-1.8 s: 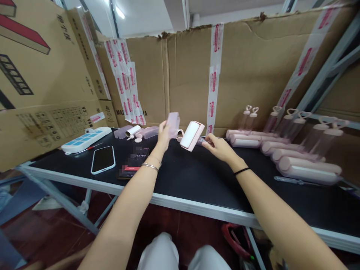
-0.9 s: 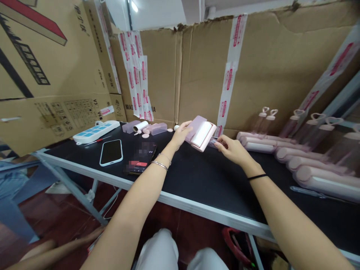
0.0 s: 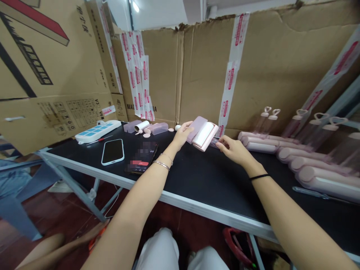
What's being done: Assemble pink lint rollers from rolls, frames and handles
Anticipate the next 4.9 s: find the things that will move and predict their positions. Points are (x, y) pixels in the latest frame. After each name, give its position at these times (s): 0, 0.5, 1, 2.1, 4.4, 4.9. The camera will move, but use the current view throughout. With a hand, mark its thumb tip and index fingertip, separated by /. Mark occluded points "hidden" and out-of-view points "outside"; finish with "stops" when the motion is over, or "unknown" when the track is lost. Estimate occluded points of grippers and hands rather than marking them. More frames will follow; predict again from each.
right hand: (285, 143)/(288, 145) (285, 143)/(287, 144) (286, 143)/(289, 145) (285, 143)/(289, 147) (280, 147)/(282, 147) (280, 147)/(283, 148)

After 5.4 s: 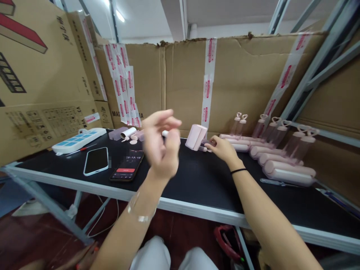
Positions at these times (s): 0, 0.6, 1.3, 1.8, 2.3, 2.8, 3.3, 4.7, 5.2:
pink lint roller with handle: (199, 139) (229, 124) (237, 142) (242, 152) stops
translucent purple roller cover: (193, 137) (225, 123) (234, 146) (241, 157) stops
white adhesive roll: (165, 133) (165, 133) (165, 133) (165, 133) (167, 133) (169, 135) hidden (141, 146) (166, 138)
translucent handle with heart loop: (204, 149) (207, 142) (199, 142) (194, 150) (191, 156) (200, 155) stops
left hand: (244, 128)/(242, 111) (265, 149)/(264, 146) (255, 149)/(253, 146) (245, 139)/(244, 136) (240, 138)/(242, 130) (237, 137)/(238, 137) unknown
right hand: (275, 143)/(278, 142) (295, 137)/(300, 134) (304, 131)/(302, 132) (294, 138)/(290, 134) (263, 155)/(261, 153) (277, 155)/(272, 154) (276, 151)/(270, 149) (263, 142)/(262, 141) (262, 144)/(261, 145)

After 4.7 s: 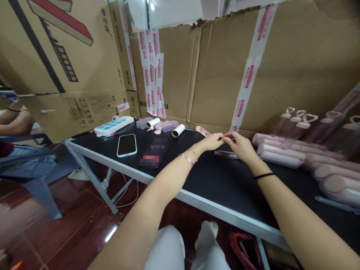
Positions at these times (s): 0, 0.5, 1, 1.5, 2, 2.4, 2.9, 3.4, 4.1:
white adhesive roll: (178, 130) (198, 125) (221, 119) (222, 123) (229, 130) (221, 126) (213, 125) (213, 132) (244, 121)
pink roller frame: (202, 131) (202, 131) (202, 131) (202, 131) (202, 131) (202, 131) (202, 131) (207, 126) (211, 121)
small pink end cap: (157, 132) (157, 132) (157, 132) (157, 132) (157, 132) (179, 121) (242, 91) (221, 104) hidden
small pink end cap: (223, 138) (224, 134) (224, 128) (226, 132) hidden hidden hidden hidden hidden
left hand: (296, 140)/(295, 143) (253, 133)/(249, 127) unknown
right hand: (294, 139)/(291, 138) (292, 141)/(290, 142) (295, 135)/(295, 132) (297, 136)/(297, 133) (295, 142)/(291, 127) (291, 139)/(286, 130) (294, 141)/(291, 127) (286, 145)/(284, 134) (314, 127)/(329, 120)

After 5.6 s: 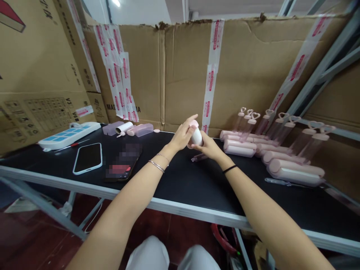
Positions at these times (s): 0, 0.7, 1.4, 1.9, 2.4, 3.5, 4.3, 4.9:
white adhesive roll: (196, 136) (207, 135) (227, 129) (231, 131) (227, 127) (221, 119) stops
pink roller frame: (192, 126) (204, 133) (230, 127) (232, 128) (229, 125) (220, 122) (216, 121) (213, 123)
left hand: (259, 121)/(264, 117) (272, 127)/(270, 117) (280, 144)/(285, 137) (282, 144)/(286, 137) (281, 145)/(285, 145) (277, 137)/(281, 137) (274, 133)/(275, 132) (276, 133)/(276, 133)
right hand: (259, 144)/(262, 135) (268, 130)/(274, 117) (287, 122)/(291, 116) (295, 117)/(296, 117) (291, 117)/(292, 114) (274, 127)/(280, 123) stops

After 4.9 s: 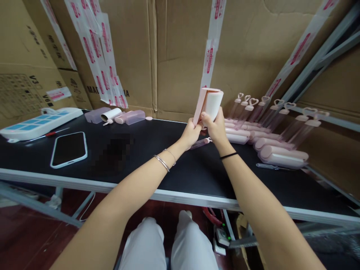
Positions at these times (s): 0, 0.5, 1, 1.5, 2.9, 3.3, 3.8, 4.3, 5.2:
white adhesive roll: (213, 106) (209, 107) (206, 114) (201, 113) (181, 131) (178, 133) (177, 137) (173, 120) (154, 119)
pink roller frame: (200, 106) (192, 105) (187, 112) (192, 110) (177, 140) (173, 143) (171, 147) (171, 129) (150, 127)
translucent handle with heart loop: (200, 143) (200, 143) (200, 143) (200, 143) (200, 143) (200, 143) (200, 143) (200, 143) (194, 109)
left hand: (272, 120)/(272, 120) (265, 121)/(264, 119) (261, 116)/(263, 121) (261, 116)/(262, 120) (247, 114)/(252, 117) (244, 115)/(249, 119) (254, 116)/(256, 115) (247, 112)/(241, 107) (229, 104)/(237, 113)
right hand: (272, 111)/(276, 109) (280, 112)/(288, 109) (275, 109)/(274, 113) (264, 117)/(265, 114) (250, 130)/(250, 117) (249, 132)/(249, 117) (247, 134)/(251, 113) (257, 119)/(264, 114) (268, 116)/(272, 110)

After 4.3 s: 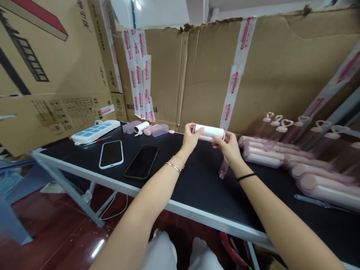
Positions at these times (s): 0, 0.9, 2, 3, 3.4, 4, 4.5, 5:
white adhesive roll: (209, 132) (196, 130) (214, 135) (188, 133) (191, 137) (200, 149) (201, 147) (204, 133)
pink roller frame: (207, 139) (193, 136) (220, 134) (194, 135) (197, 139) (205, 151) (207, 150) (210, 136)
translucent handle with heart loop: (224, 169) (233, 129) (233, 125) (206, 141) (207, 143) (213, 157) (216, 150) (220, 139)
translucent purple roller cover: (160, 130) (160, 130) (160, 130) (160, 130) (160, 130) (160, 130) (167, 122) (223, 128)
left hand: (272, 129)/(266, 124) (255, 120)/(262, 128) (292, 147)/(287, 139) (270, 127)/(265, 126) (275, 133)/(271, 131) (245, 136)/(240, 131) (234, 134)/(227, 125) (273, 135)/(270, 127)
right hand: (283, 136)/(289, 131) (294, 134)/(298, 128) (291, 135)/(295, 137) (278, 147)/(278, 148) (276, 151)/(277, 149) (282, 159)/(282, 155) (285, 161)/(284, 160) (286, 149)/(285, 145)

